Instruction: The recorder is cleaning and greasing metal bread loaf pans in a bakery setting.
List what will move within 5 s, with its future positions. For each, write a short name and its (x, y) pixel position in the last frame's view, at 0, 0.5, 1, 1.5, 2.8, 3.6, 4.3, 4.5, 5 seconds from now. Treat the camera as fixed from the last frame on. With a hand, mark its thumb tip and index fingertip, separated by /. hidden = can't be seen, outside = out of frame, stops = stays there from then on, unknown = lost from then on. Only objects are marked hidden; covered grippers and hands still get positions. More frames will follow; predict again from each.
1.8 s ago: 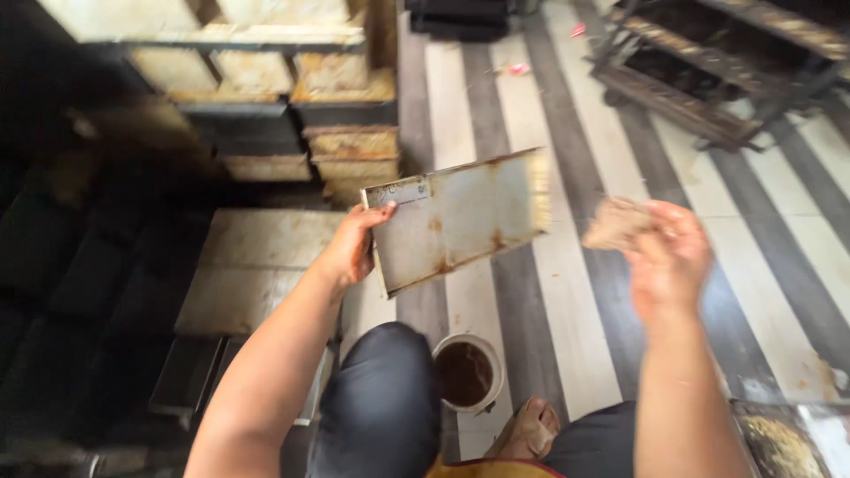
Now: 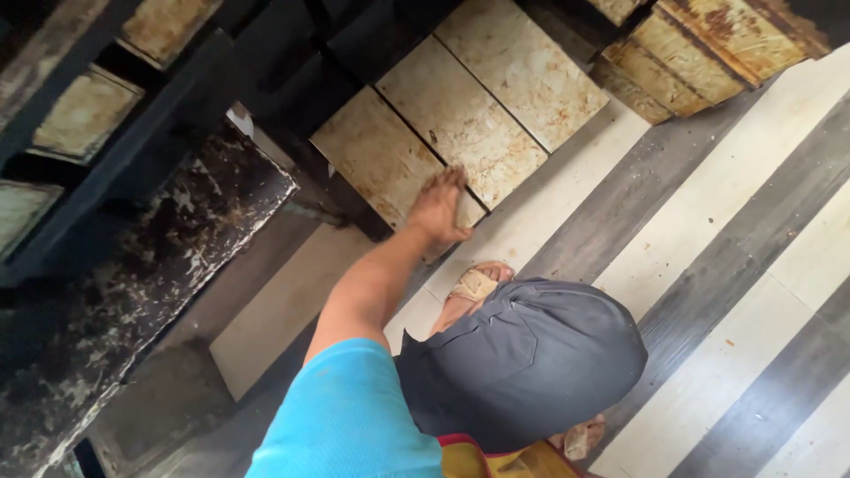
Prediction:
stained flat metal pan lid: (394, 163) (409, 160) (461, 189) stops
three-compartment metal loaf pan: hidden hidden hidden hidden hidden (704, 263) (702, 256) (709, 238) (734, 223)
rust-edged flat metal pan lid: hidden hidden hidden hidden hidden (727, 303) (724, 322) (759, 305) (749, 306)
left hand: (470, 224)/(461, 168) (435, 129)/(388, 96) (519, 90)/(495, 63) unknown

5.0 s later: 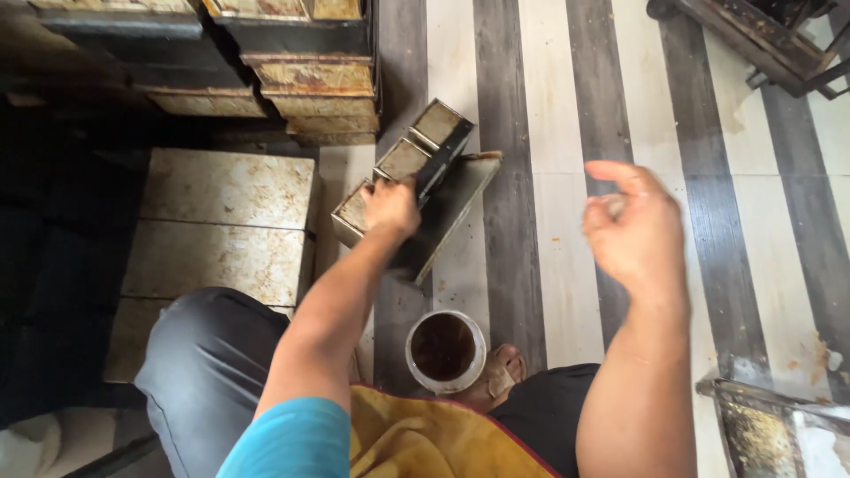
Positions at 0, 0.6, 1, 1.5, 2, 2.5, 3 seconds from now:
brown greasy rag: (611, 210) (493, 262) (524, 206) hidden hidden hidden hidden
three-compartment metal loaf pan: (404, 173) (402, 140) (513, 88) (394, 158) (371, 175) (375, 173) (392, 180)
rust-edged flat metal pan lid: (449, 219) (419, 245) stops
left hand: (410, 206)/(413, 180) (402, 178)/(398, 130) (428, 141)/outside (372, 154)/(347, 121) (365, 155)/(341, 133) (373, 160)/(358, 142) (390, 167)/(366, 138)
right hand: (590, 203)/(589, 170) (477, 245)/(479, 217) (519, 166)/(509, 162) (473, 311)/(460, 303) (465, 333)/(460, 330) (482, 321)/(492, 319) (478, 331)/(481, 323)

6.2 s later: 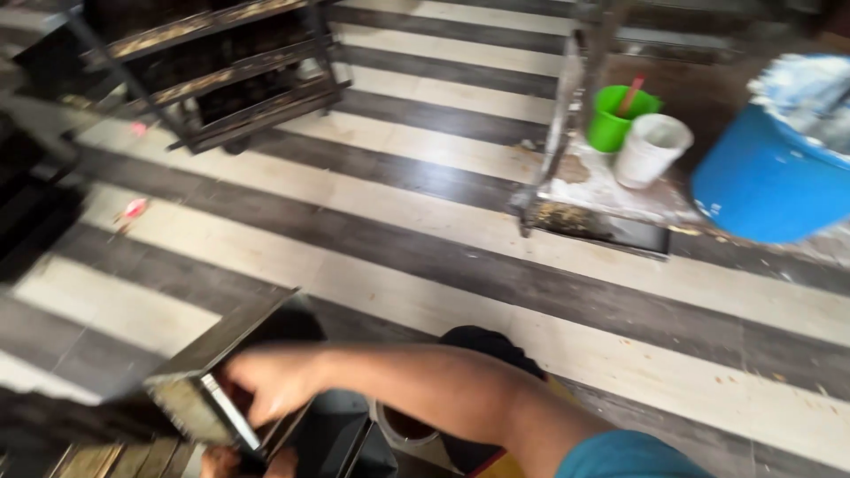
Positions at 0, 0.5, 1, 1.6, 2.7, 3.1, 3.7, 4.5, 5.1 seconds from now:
brown greasy rag: hidden (215, 430) (238, 310) (231, 307) hidden hidden hidden (251, 390) (246, 385)
three-compartment metal loaf pan: (286, 405) (295, 429) (278, 419) (263, 432) (210, 450) (198, 454) (235, 450) (233, 439) (168, 459)
left hand: (237, 439)/(220, 440) (263, 455)/(236, 427) (254, 424)/(227, 427) (225, 440)/(197, 446) outside outside (129, 467)/(149, 466) (116, 462)/(165, 460) outside
right hand: (250, 429)/(236, 405) (218, 440)/(219, 420) (238, 338)/(231, 335) (247, 325)/(253, 316) (243, 430)/(242, 413) (249, 425)/(252, 416) outside (261, 414)/(250, 381) (274, 400)/(272, 394)

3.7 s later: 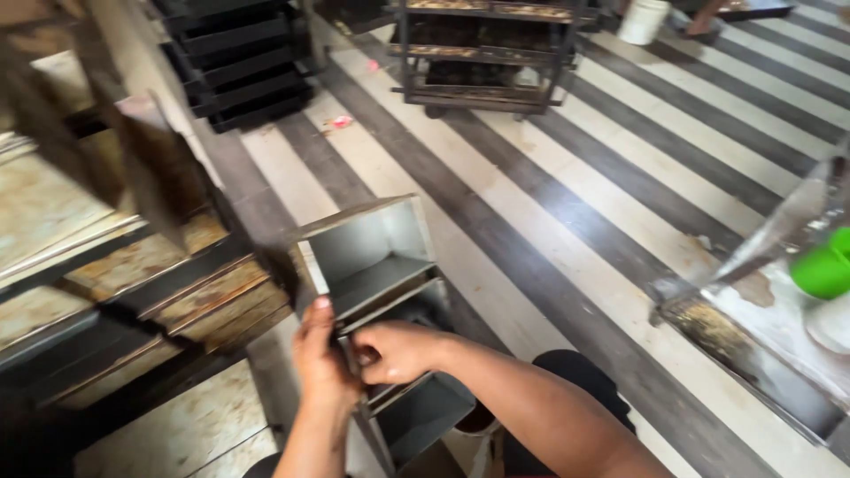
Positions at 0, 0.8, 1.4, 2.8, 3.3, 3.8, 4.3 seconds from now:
brown greasy rag: hidden (403, 306) (415, 298) hidden (438, 314) (389, 369) (410, 359)
three-compartment metal loaf pan: (388, 339) (344, 348) (267, 363) (295, 331) (271, 344) (295, 348) (289, 355)
left hand: (328, 302)/(335, 310) (320, 294)/(339, 314) (286, 298)/(294, 329) (317, 328)/(280, 293) (327, 328)/(281, 300) (335, 316)/(303, 285) (353, 310)/(307, 292)
right hand: (364, 380)/(359, 367) (402, 328)/(404, 299) (430, 322)/(427, 318) (404, 372)/(390, 364) (424, 373)/(430, 357) (390, 385)/(379, 367) (424, 372)/(408, 360)

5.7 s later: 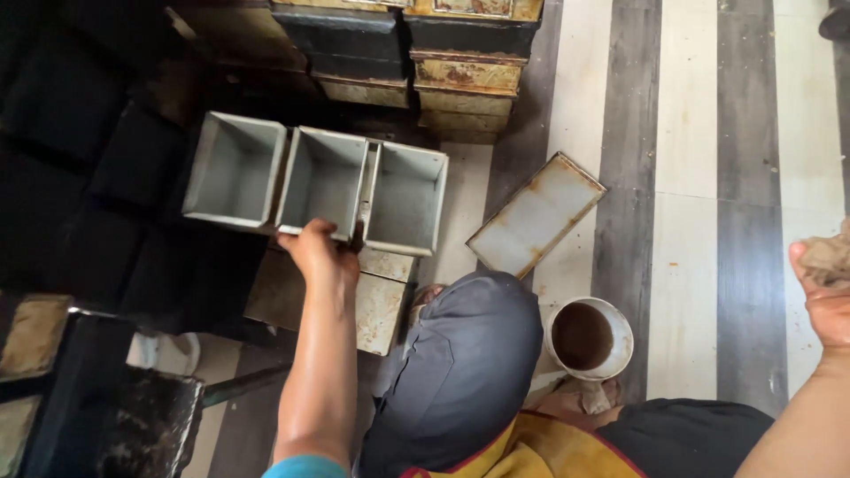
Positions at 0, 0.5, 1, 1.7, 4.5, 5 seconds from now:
brown greasy rag: (826, 260) (826, 274) (817, 217) (834, 229) hidden hidden
three-compartment metal loaf pan: (321, 183) (325, 164) (316, 151) (316, 151) (316, 151) hidden
rust-edged flat metal pan lid: (537, 216) (537, 216) (537, 216) (563, 193) (291, 131) (326, 151)
left hand: (330, 229)/(288, 216) (325, 188)/(308, 188) (503, 193)/(491, 196) (504, 223)/(495, 219) (387, 112)/(363, 94) (294, 88)/(247, 70)
right hand: (834, 275)/(812, 252) (846, 262)/(845, 262) (811, 241)/(835, 190) outside/(845, 216) unknown

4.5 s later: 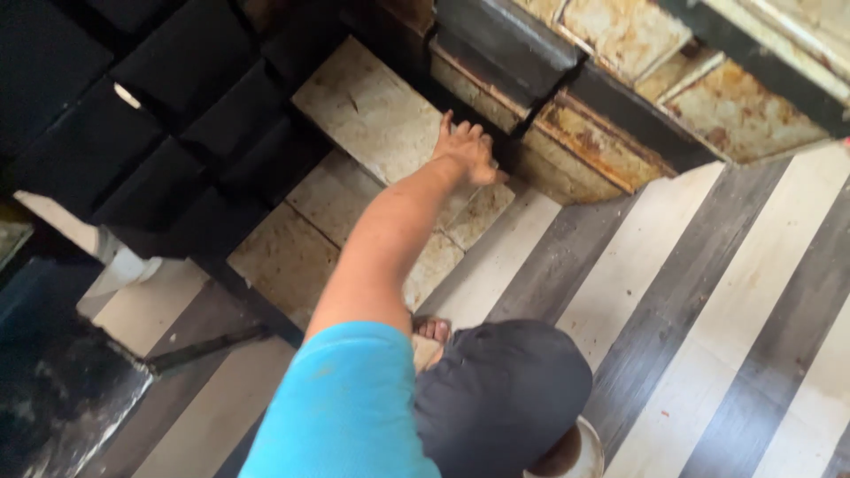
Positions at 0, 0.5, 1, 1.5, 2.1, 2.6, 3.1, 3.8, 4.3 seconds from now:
rust-edged flat metal pan lid: (382, 122) (403, 156) (387, 135) stops
three-compartment metal loaf pan: hidden hidden outside outside (713, 372) (591, 325) (583, 314) (605, 319) (690, 354)
flat metal pan lid: hidden hidden outside outside outside (653, 388) (654, 369) (710, 420) outside
left hand: (503, 180)/(485, 142) (425, 102)/(385, 54) (562, 152)/(551, 147) unknown

